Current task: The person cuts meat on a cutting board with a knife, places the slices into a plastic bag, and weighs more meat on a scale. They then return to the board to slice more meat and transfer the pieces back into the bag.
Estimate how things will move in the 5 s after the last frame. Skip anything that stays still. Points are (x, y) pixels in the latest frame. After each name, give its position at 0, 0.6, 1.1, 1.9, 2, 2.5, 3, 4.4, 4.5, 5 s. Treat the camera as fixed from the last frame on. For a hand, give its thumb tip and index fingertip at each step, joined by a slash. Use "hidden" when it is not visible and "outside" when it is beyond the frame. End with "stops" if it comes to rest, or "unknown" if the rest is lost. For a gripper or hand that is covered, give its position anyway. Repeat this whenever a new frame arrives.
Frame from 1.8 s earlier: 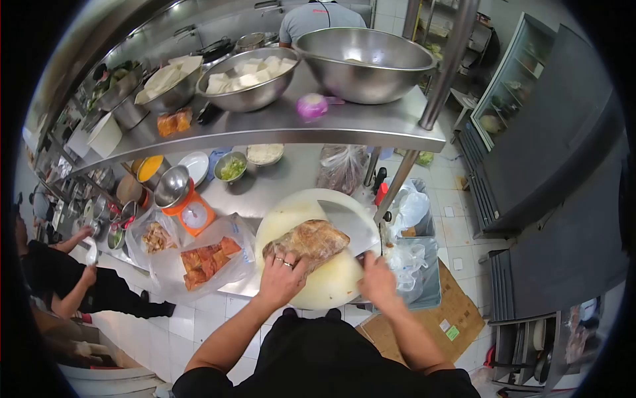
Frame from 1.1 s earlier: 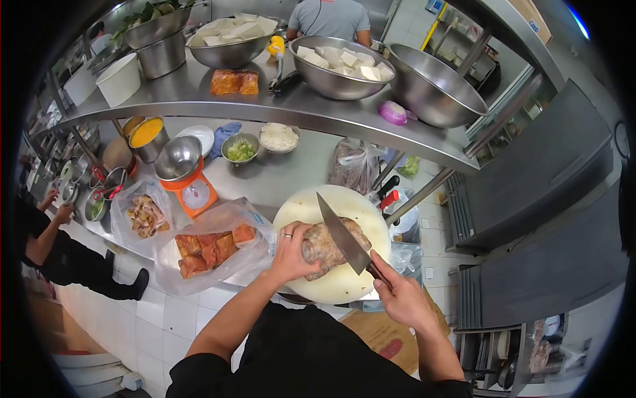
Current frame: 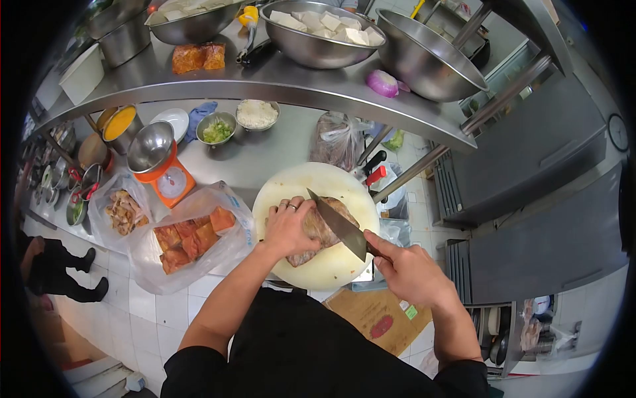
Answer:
large kitchen knife: (341, 227) (331, 207) (326, 213) (340, 237) (327, 212) (329, 209) (325, 251) (310, 236) (297, 220) (308, 234)
roast pork block (main piece): (316, 230) (312, 229) (316, 229) (326, 233) (325, 233) (314, 242) (305, 244) (302, 238) (303, 238) (308, 240)
left hand: (313, 239)/(311, 201) (312, 236)/(310, 201) (315, 239)/(313, 205) (317, 244)/(319, 211) (319, 244)/(321, 211) (318, 248)/(317, 211) (294, 248)/(290, 223) (297, 246)/(296, 224) stops
right hand: (381, 257)/(368, 231) (357, 208)/(341, 197) (355, 241)/(348, 220) (358, 271)/(354, 240) (347, 262)/(345, 234) (353, 243)/(352, 219) (358, 294)/(350, 261) (339, 271)/(331, 240) (325, 269)/(319, 239) (335, 283)/(331, 251)

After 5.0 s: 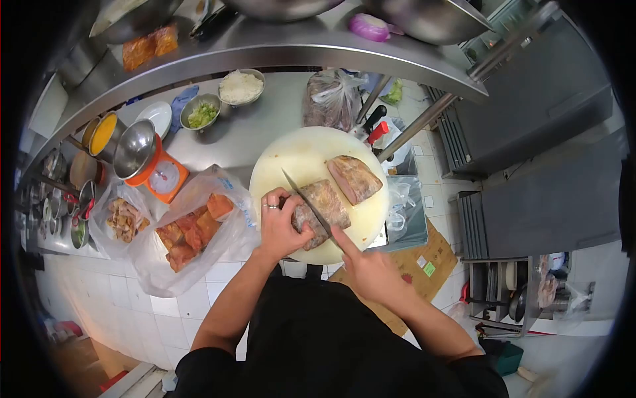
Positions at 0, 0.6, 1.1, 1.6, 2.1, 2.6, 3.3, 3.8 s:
large kitchen knife: (311, 207) (334, 198) (350, 207) (354, 210) (359, 207) (362, 225) (386, 235) (446, 247)
roast pork block (main piece): (312, 214) (309, 219) (305, 211) (311, 214) (304, 216) (305, 201) (305, 193) (305, 193)
clear plastic wrap scrap: hidden hidden hidden hidden (280, 215) (282, 189) (264, 184) (464, 171)
left hand: (303, 221)/(298, 199) (309, 220)/(294, 197) (306, 225)/(287, 197) (298, 222)/(286, 205) (277, 211)/(279, 210) (282, 199)/(278, 199) (255, 154)/(254, 164) (469, 155)/(468, 162)
right hand: (347, 258)/(338, 224) (363, 236)/(358, 206) (380, 242)/(374, 214) (382, 248)/(376, 221) (389, 250)/(387, 223) (389, 263)/(388, 237) (408, 273)/(411, 246) (449, 286)/(455, 268)

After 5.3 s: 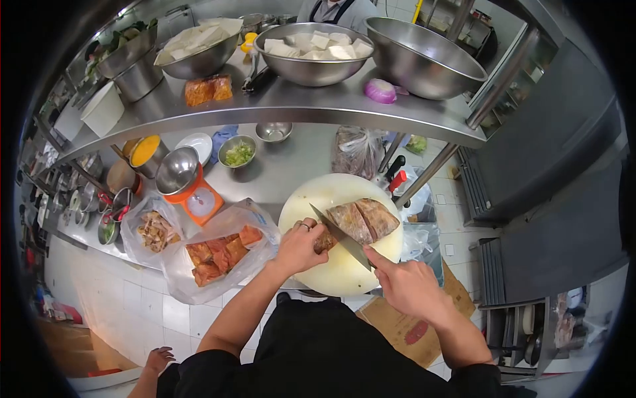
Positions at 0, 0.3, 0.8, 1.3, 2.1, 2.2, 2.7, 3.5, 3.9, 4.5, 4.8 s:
large kitchen knife: (346, 240) (335, 230) (329, 224) (342, 229) (352, 252) (350, 248) (334, 233) (345, 224) (350, 241) stops
roast pork block (main piece): (320, 238) (320, 239) (322, 240) (310, 246) (322, 246) (323, 246) (323, 245) (325, 248) (317, 256) (316, 244) (232, 171)
left hand: (325, 252)/(323, 228) (323, 249)/(323, 228) (323, 251)/(325, 229) (314, 242)/(304, 219) (325, 260)/(328, 236) (325, 260)/(329, 236) (324, 256)/(328, 234) (322, 261)/(317, 234) (317, 255)/(310, 242) (298, 238)/(322, 233) (235, 172)/(224, 158)
right hand: (383, 272)/(370, 244) (362, 243)/(350, 225) (363, 255)/(353, 234) (373, 260)/(368, 235) (386, 276)/(373, 247) (385, 270)/(371, 243) (358, 249)/(350, 226) (369, 266)/(364, 234) (374, 273)/(371, 244) (369, 285)/(370, 254) (369, 284)/(370, 254)

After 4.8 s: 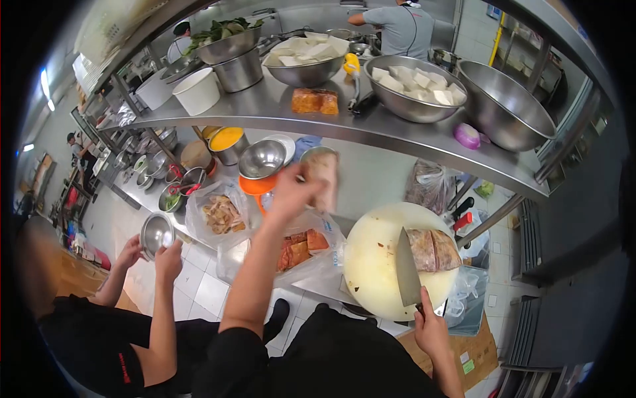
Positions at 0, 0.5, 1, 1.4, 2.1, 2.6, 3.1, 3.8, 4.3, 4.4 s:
large kitchen knife: (408, 272) (404, 267) (403, 266) (414, 263) (408, 272) (414, 287) (405, 262) (400, 258) (399, 275) (403, 285)
roast pork block (main piece): (320, 180) (264, 159) (262, 162) (262, 158) (384, 278) (388, 280) (388, 277) (388, 276) (386, 278) (382, 278)
left hand: (324, 182)/(314, 166) (268, 162)/(257, 154) (266, 166)/(253, 151) (271, 158)/(258, 142) (394, 271)/(388, 254) (389, 276)/(395, 263) (389, 276)/(394, 263) (390, 275)/(394, 262) (388, 276)/(393, 262) (383, 273)/(385, 260)
right hand: (416, 313)/(425, 284) (410, 311)/(420, 283) (411, 309)/(421, 282) (434, 304)/(436, 279) (418, 310)/(423, 284) (422, 334)/(428, 302) (413, 303)/(420, 275) (407, 292)/(412, 271) (403, 321)/(414, 294) (411, 327)/(420, 300)

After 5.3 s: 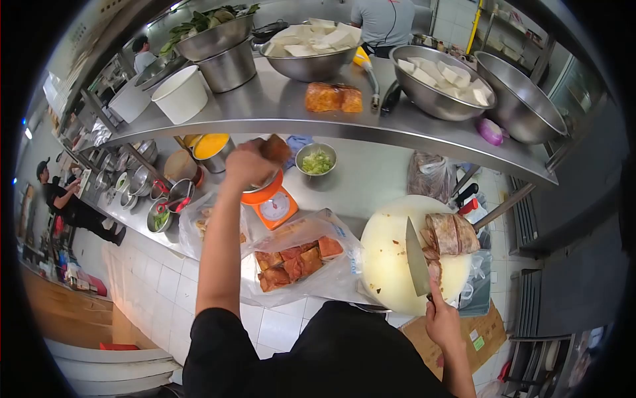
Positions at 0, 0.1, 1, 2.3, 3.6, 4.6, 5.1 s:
large kitchen knife: (417, 262) (417, 260) (413, 258) (414, 256) (470, 317) (437, 294) (363, 249)
roast pork block (main piece): (274, 151) (257, 152) (257, 167) (307, 251) hidden hidden hidden
thin pork slice: (434, 269) (434, 269) (434, 269) (434, 269) (433, 277) (425, 252) (212, 194)
left hand: (280, 159)/(266, 149) (261, 156)/(250, 147) (262, 173)/(254, 156) (318, 240)/(308, 232) (440, 263)/(438, 245) (430, 260)/(418, 240) (210, 198)/(212, 196)
right hand: (429, 304)/(433, 277) (427, 304)/(432, 276) (420, 303)/(427, 276) (426, 304)/(432, 274) (488, 344)/(487, 325) (453, 326)/(455, 298) (403, 307)/(401, 270)

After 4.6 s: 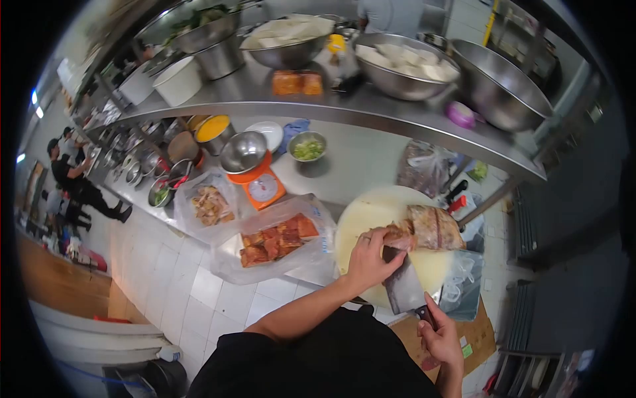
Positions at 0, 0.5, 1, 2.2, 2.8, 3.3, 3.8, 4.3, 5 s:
large kitchen knife: (405, 286) (323, 226) (373, 258) (485, 307) (454, 296) (433, 282) (395, 268) (401, 289) (454, 286)
wrapped pork middle chunk: (424, 227) (424, 227) (424, 227) (424, 227) (424, 227) (424, 227) (424, 227) (424, 227) (407, 248)
thin pork slice: (396, 241) (199, 169) (202, 197) hidden hidden hidden hidden hidden hidden
small pork trimmings: (401, 228) (401, 228) (401, 228) (408, 229) (388, 255) (390, 257) (196, 191) hidden hidden
left hand: (400, 249)/(387, 226) (197, 172)/(200, 170) (214, 181)/(196, 175) (427, 234)/(424, 209) (383, 261)/(396, 248) (379, 263)/(390, 246) (197, 186)/(195, 189) (287, 167)/(282, 142) (402, 267)/(398, 224)
right hand: (420, 322)/(425, 293) (355, 288)/(358, 251) (392, 307)/(398, 278) (476, 349)/(489, 328) (456, 338)/(466, 315) (444, 329)/(454, 306) (414, 318)/(422, 293) (428, 322)/(429, 302) (461, 333)/(470, 308)

